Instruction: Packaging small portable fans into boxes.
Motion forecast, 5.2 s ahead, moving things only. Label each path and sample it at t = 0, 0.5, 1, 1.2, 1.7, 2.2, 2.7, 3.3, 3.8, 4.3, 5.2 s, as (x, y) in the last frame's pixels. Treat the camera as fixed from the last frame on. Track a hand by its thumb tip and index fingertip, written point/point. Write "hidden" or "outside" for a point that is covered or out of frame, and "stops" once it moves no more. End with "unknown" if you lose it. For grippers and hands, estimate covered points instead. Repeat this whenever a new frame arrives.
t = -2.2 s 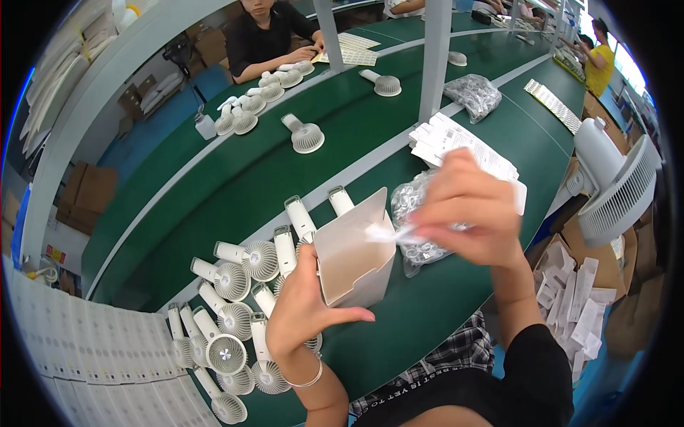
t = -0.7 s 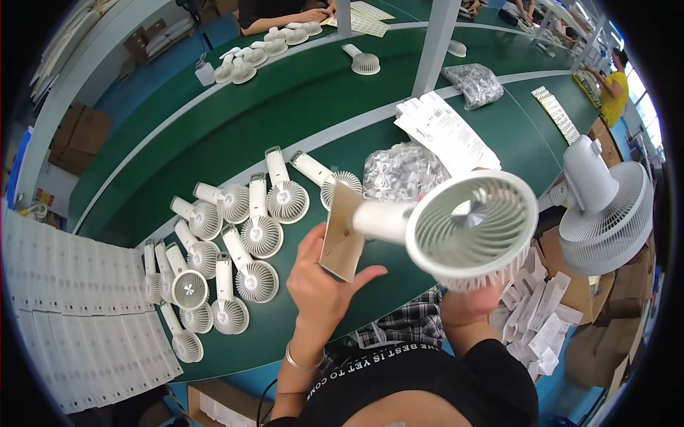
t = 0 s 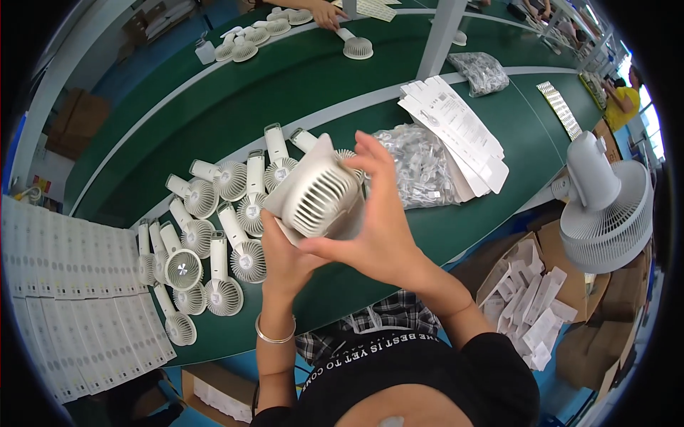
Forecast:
white retail fan box: (312, 197) (320, 227) (335, 236) (322, 230) (323, 235) (316, 236) (320, 234) (327, 229) (325, 233) (319, 231) hidden
white handheld fan: (320, 199) (323, 233) (325, 243) (326, 248) (320, 260) hidden hidden hidden hidden hidden hidden
left hand: (347, 244)/(287, 198) (263, 266)/(287, 201) (302, 240)/(317, 218) (303, 252)/(308, 214) (319, 273)/(318, 244) (336, 268)/(298, 236) (332, 260)/(309, 239) (318, 256)/(311, 235) (335, 257)/(311, 240) (338, 254)/(294, 233) unknown
right hand: (310, 241)/(356, 152) (360, 216)/(340, 185) (354, 229)/(352, 220) (342, 232)/(335, 215) (347, 260)/(330, 237) (339, 266)/(319, 239) (341, 259)/(328, 240) (339, 261)/(334, 257) (335, 255)/(330, 224) (343, 249)/(337, 215) (357, 217)/(342, 195)

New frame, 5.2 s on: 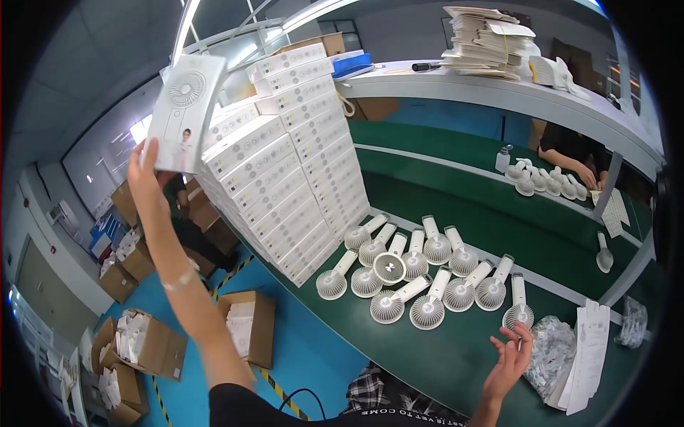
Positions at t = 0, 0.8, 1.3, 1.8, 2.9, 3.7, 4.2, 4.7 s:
white retail fan box: hidden hidden hidden outside (535, 382) (530, 307) (530, 322) (530, 330)
right hand: (512, 343)/(518, 326) (566, 354)/(586, 346) (563, 378)/(585, 372) outside (516, 416)/(549, 393) (531, 324)/(548, 307) (531, 325)/(539, 303) (514, 352)/(541, 308)

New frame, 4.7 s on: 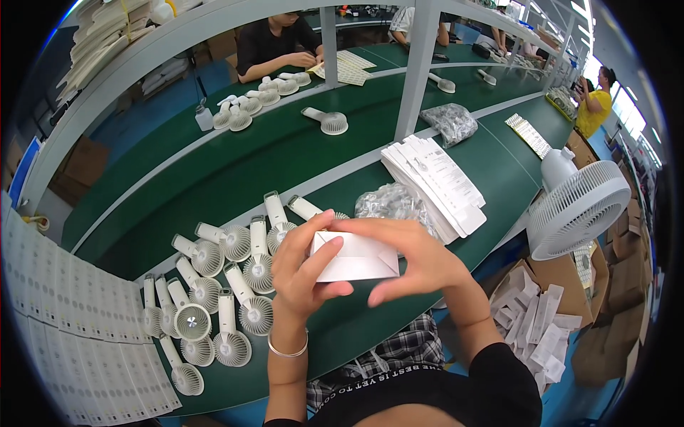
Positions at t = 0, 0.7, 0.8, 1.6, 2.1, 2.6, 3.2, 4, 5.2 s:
white retail fan box: (355, 257) (298, 203) (288, 207) (319, 255) (323, 249) (263, 259) (294, 221) (313, 282) (319, 290)
small white coiled cable: hidden hidden hidden (396, 215) (385, 259) hidden hidden hidden hidden
white handheld fan: (328, 122) (328, 122) (328, 122) (328, 122) (328, 122) (328, 122) (477, 141) (323, 280) hidden
left hand: (364, 293)/(335, 234) (306, 247)/(272, 220) (293, 255)/(267, 225) (299, 254)/(282, 241) (301, 250)/(280, 239) (250, 253)/(249, 249) (323, 265)/(261, 228) (310, 328)/(292, 283) (287, 305)/(302, 288)
right hand: (365, 288)/(342, 226) (345, 263)/(369, 208) (333, 267)/(350, 216) (400, 216)/(400, 216) (409, 231)/(413, 231) (303, 140)/(277, 139) (523, 130)/(484, 102) (321, 308)/(336, 236) (338, 297)/(326, 280)

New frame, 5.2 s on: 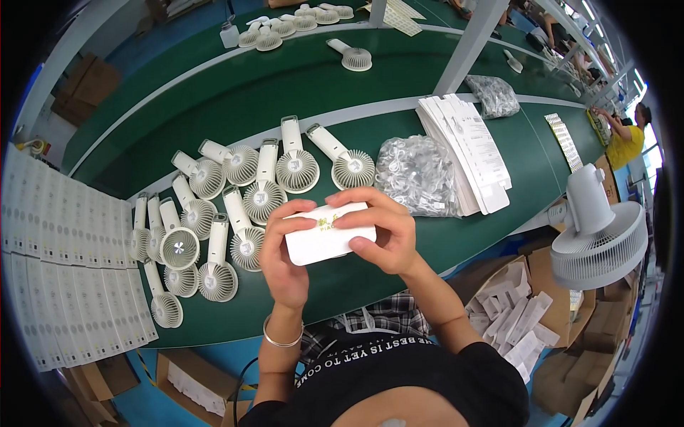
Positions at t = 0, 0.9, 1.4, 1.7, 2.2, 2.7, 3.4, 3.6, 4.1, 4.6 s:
white retail fan box: (329, 233) (327, 236) (326, 238) (328, 239) (330, 239) (328, 238) (345, 243) (318, 260) (103, 311) (104, 323)
left hand: (289, 244)/(309, 227) (336, 266)/(310, 244) (323, 262)/(296, 246) (323, 261)/(297, 247) (345, 275)/(298, 245) (340, 263)/(309, 241) (347, 274)/(341, 265) (313, 275)/(305, 276) (163, 324)/(133, 346) (140, 334)/(125, 350)
right hand: (350, 246)/(339, 223) (347, 264)/(335, 242) (332, 266)/(330, 252) (334, 275)/(333, 265) (335, 270)/(336, 250) (333, 262)/(344, 236) (378, 250)/(389, 209) (372, 300)/(383, 218) (367, 244)/(366, 215) (367, 235)/(364, 222)

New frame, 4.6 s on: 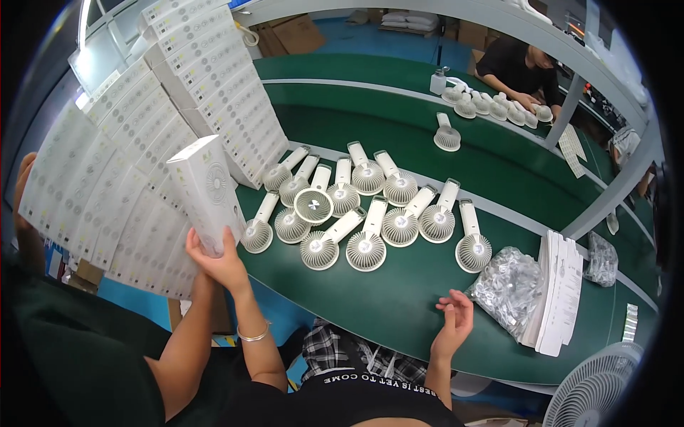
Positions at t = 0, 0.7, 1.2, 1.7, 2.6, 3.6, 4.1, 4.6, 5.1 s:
white retail fan box: (207, 195) (226, 217) (231, 211) stops
white handheld fan: (446, 135) (446, 135) (446, 135) (430, 127) (444, 286) (412, 269) stops
white retail fan box: hidden hidden hidden hidden hidden (461, 420) (468, 426) outside (464, 195)
left hand: (226, 230)/(199, 227) (190, 222)/(188, 231) (283, 176)/(268, 159) (409, 131)/(401, 110) (403, 299)/(421, 273) (421, 384)/(434, 388) (425, 388)/(438, 389) (461, 408)/(513, 367) (460, 190)/(451, 169)
right hand: (449, 305)/(454, 294) (438, 304)/(438, 297) (433, 305)/(433, 298) (423, 302)/(426, 295) (453, 330)/(463, 325) (450, 426)/outside (490, 425)/outside outside (463, 236)/(482, 213)

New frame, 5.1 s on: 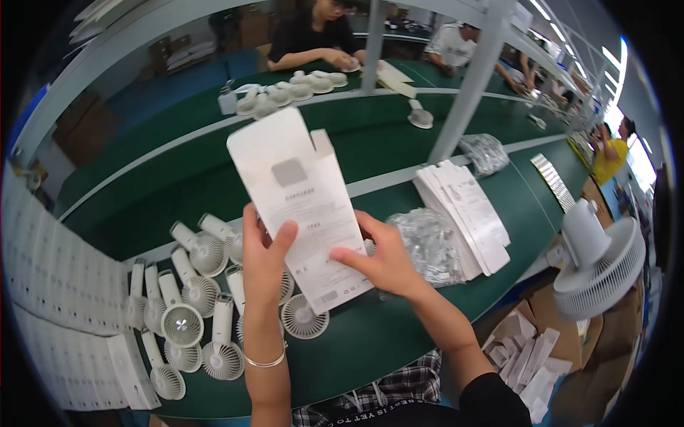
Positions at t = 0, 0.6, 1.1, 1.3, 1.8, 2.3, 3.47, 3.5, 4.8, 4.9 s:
white retail fan box: (305, 213) (336, 243) (356, 231) (374, 224) (359, 221) (342, 226) (233, 200) (232, 201) (392, 253) (389, 269)
white handheld fan: (349, 240) (349, 240) (349, 240) (349, 240) (349, 240) (349, 240) (348, 238) (349, 239) (383, 274) (390, 277)
left hand: (293, 220)/(272, 199) (347, 245)/(310, 214) (374, 249)/(327, 209) (391, 249)/(340, 199) (376, 265)/(332, 214) (362, 288)/(302, 223) (277, 255)/(205, 209) (274, 260)/(202, 208) (389, 320)/(352, 245) (377, 325)/(361, 250)
right hand: (332, 260)/(337, 219) (435, 239)/(436, 237) (432, 228)/(427, 215) (444, 220)/(439, 207) (443, 226)/(445, 226) (434, 247)/(432, 238) (378, 257)/(347, 248) (378, 258)/(347, 250) (407, 295)/(431, 207) (401, 303)/(418, 228)

